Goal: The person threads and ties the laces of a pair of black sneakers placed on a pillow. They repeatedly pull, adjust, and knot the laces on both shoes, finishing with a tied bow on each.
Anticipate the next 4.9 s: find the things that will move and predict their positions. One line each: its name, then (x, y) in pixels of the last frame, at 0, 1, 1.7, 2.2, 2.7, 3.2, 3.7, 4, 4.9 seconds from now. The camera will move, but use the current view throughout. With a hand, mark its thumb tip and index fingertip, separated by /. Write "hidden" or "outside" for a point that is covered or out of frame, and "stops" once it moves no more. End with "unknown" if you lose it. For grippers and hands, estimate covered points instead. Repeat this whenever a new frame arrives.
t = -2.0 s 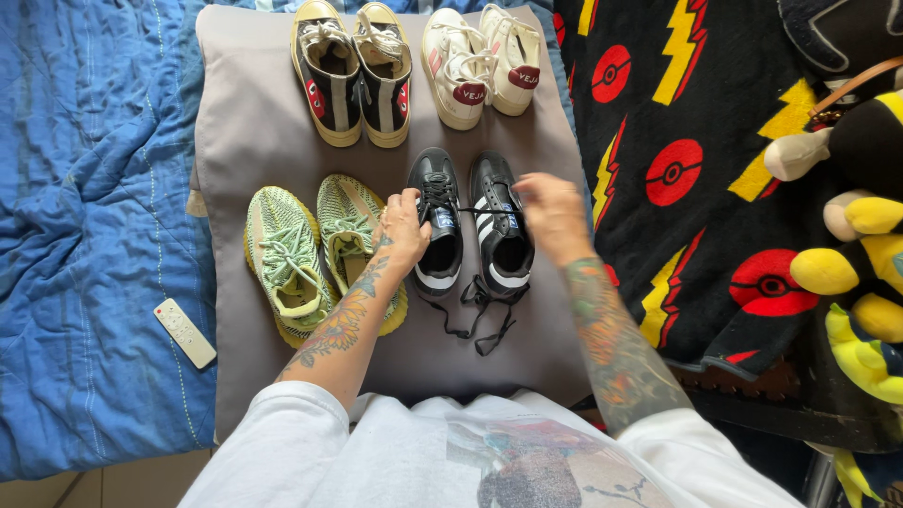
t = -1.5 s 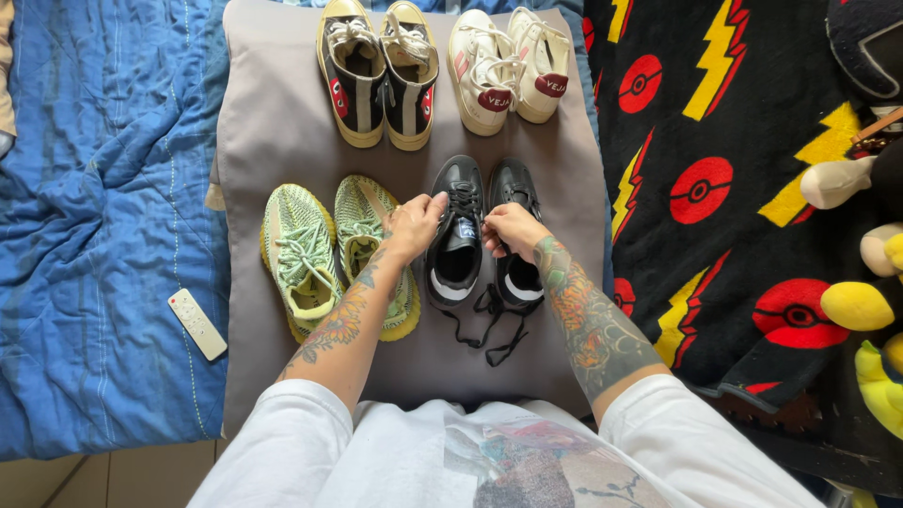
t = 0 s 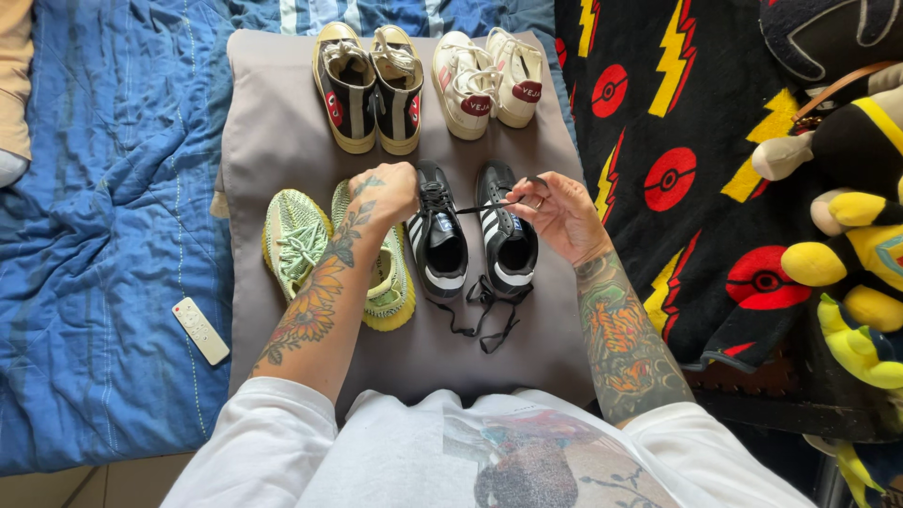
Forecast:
black sneaker with white stripes: (437, 230) (439, 219) (438, 220) (438, 212) (433, 208) (439, 216) (445, 213) (445, 219) (443, 232)
black shoelace: (466, 210) (458, 197) (437, 192) (430, 197) (429, 197) (400, 203) (443, 197) (432, 199) (457, 213)
left hand: (411, 194)/(408, 191) (428, 182)/(431, 179) (430, 214)/(420, 207) (415, 213)/(421, 209) (403, 195)/(404, 198) (329, 193)/(325, 190) (438, 210)/(430, 204) (412, 191)/(405, 200) (451, 216)/(454, 213)
right hand: (550, 175)/(533, 184) (490, 157)/(487, 148) (445, 196)/(444, 191) (436, 207)/(439, 206) (435, 217)/(442, 175) (447, 230)/(470, 198) (461, 219)/(470, 196) (458, 228)/(472, 203) (471, 233)/(468, 230)

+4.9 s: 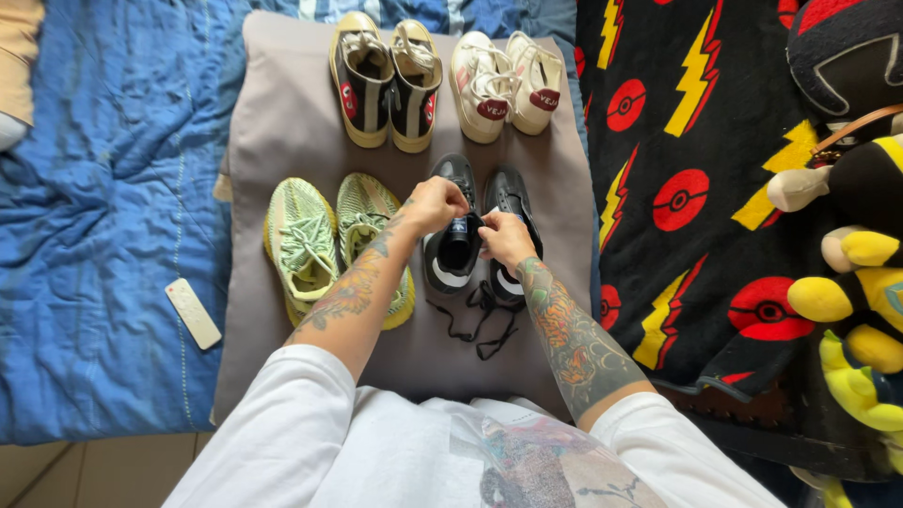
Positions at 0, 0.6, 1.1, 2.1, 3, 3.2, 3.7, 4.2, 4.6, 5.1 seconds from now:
black shoelace: (467, 207) (466, 201) (472, 206) (485, 208) (469, 206) (472, 210) (481, 203) (446, 194) (438, 207) (438, 207)
left hand: (462, 211)/(465, 207) (468, 211)/(453, 199) (472, 218)/(461, 209) (455, 215)/(443, 194) (454, 210)/(441, 201) (446, 221)/(436, 202) (444, 221)/(429, 203) (426, 214)/(427, 210) stops
right hand: (480, 229)/(477, 226) (480, 224)/(477, 222) (481, 215)/(480, 219) (573, 218)/(576, 210) (483, 213)/(487, 226) (490, 212)/(491, 222) (552, 180)/(536, 190) (451, 206)/(451, 200) (448, 215)/(451, 212) (445, 216)/(447, 214)

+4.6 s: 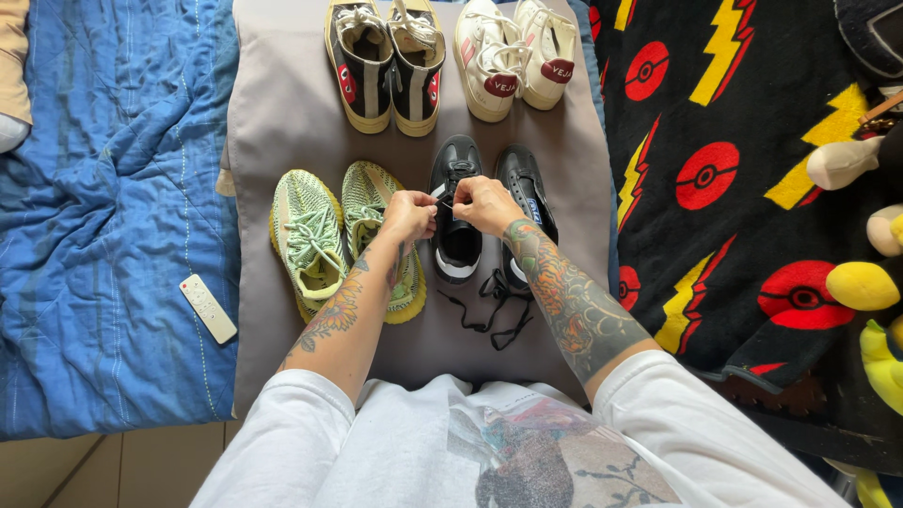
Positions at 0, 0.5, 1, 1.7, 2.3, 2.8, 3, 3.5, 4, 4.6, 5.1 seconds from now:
black shoelace: (446, 200) (445, 199) (448, 192) (464, 191) (464, 191) (464, 191) (464, 191) (464, 191) (430, 206) (406, 198) (445, 187)
left hand: (435, 207)/(438, 203) (436, 207)/(441, 202) (402, 183)/(402, 184) (457, 214)/(451, 185) (447, 236)/(444, 190) (442, 223)/(437, 208) (436, 226)/(433, 216) (458, 219)/(437, 207) (414, 201)/(414, 202) (364, 178)/(369, 163) (442, 186)/(448, 176)
right hand: (457, 209)/(459, 204) (453, 209)/(456, 207) (469, 218)/(487, 178) (471, 219)/(489, 204) (469, 239)/(470, 218) (476, 226)/(484, 203) (480, 226)/(485, 201) (478, 225)/(489, 200) (461, 208)/(442, 188) (429, 189)/(428, 192) (434, 169)/(429, 167)

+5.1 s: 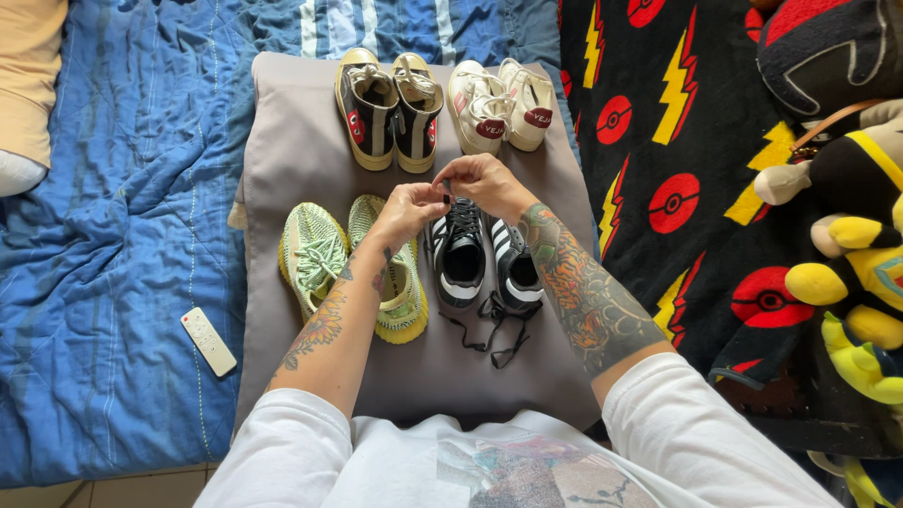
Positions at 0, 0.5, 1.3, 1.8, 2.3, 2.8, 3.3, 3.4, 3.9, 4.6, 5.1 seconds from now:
black shoelace: (449, 206) (461, 201) (476, 234) (478, 234) (478, 232) (493, 236) (479, 228) (466, 218) (466, 218) (466, 218) (464, 228)
left hand: (446, 206)/(450, 199) (458, 178)/(475, 177) (474, 241)/(471, 240) (476, 238)/(470, 240) (475, 245)/(472, 241) (457, 256)/(449, 198) (460, 257)/(446, 225) (461, 258)/(450, 220) (448, 256)/(456, 216) (446, 241)/(451, 224) (451, 250)/(437, 236)
right hand: (441, 188)/(436, 187) (474, 182)/(467, 174) (492, 244)/(487, 239) (489, 244)/(485, 239) (494, 234)/(490, 241) (537, 232)/(533, 235) (531, 233)/(527, 228) (489, 249)/(492, 235) (475, 260)/(471, 237) (480, 242)/(481, 233) (493, 236)/(496, 241)

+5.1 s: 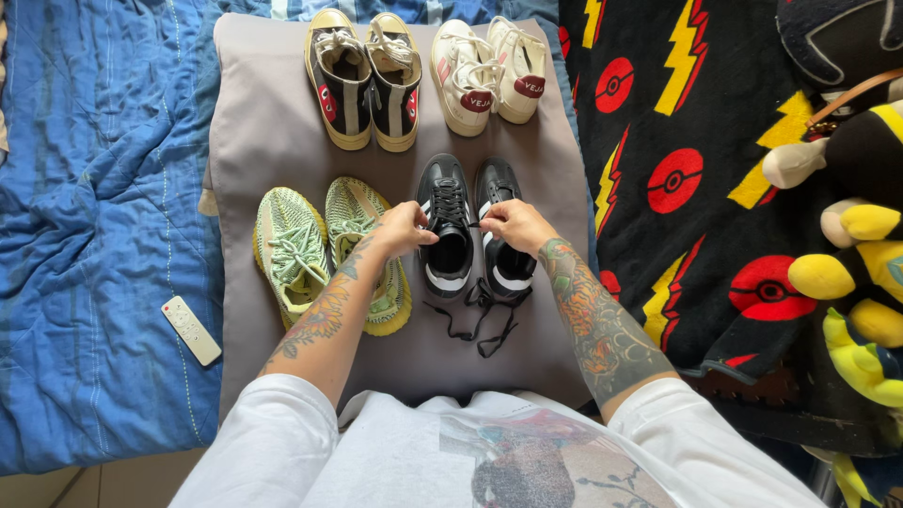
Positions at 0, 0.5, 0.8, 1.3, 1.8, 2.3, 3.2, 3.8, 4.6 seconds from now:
black shoelace: (451, 216) (462, 195) (460, 207) (456, 211) (454, 212) (455, 214) (450, 218) (450, 204) (457, 208)
left hand: (437, 240)/(423, 224) (465, 203)/(468, 207) (457, 216)/(458, 213) (453, 209)/(460, 201) (450, 212)/(450, 219) (457, 208)/(449, 209) (441, 213)/(439, 221) (440, 221)/(436, 209) (442, 204)/(435, 210)
right hand: (482, 224)/(486, 229) (455, 174)/(461, 184) (465, 196)/(466, 188) (462, 199)/(467, 185) (457, 221)/(463, 213) (464, 217)/(462, 213) (463, 232)/(476, 222) (467, 225)/(467, 207) (485, 216)/(485, 226)

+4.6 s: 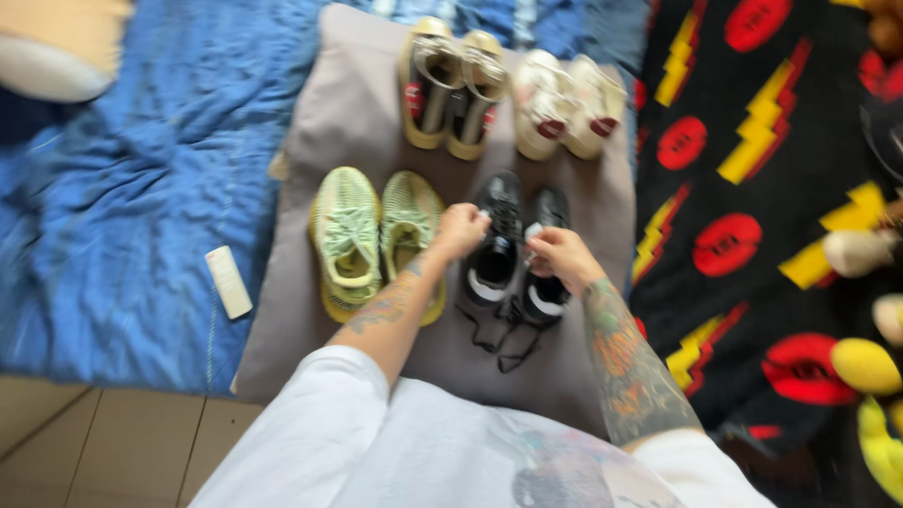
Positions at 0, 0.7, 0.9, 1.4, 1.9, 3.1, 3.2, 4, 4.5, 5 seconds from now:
black shoelace: (504, 226) (573, 218) (572, 216) (601, 222) (587, 227) (574, 230) (581, 231) (593, 215) stops
left hand: (490, 218)/(480, 223) (508, 233)/(507, 233) (508, 233)/(503, 219) (511, 238)/(500, 233) (498, 236)/(500, 226) (487, 227)/(482, 228) (492, 229)/(487, 226) (484, 249)/(489, 224) (512, 263)/(498, 241) (485, 245)/(488, 250)
right hand: (532, 241)/(529, 250) (520, 231)/(518, 227) (512, 234)/(511, 226) (514, 234)/(513, 233) (513, 239)/(520, 227) (522, 250)/(523, 250) (523, 250)/(526, 246) (505, 265)/(511, 257) (520, 257)/(525, 251) (523, 255)/(530, 246)

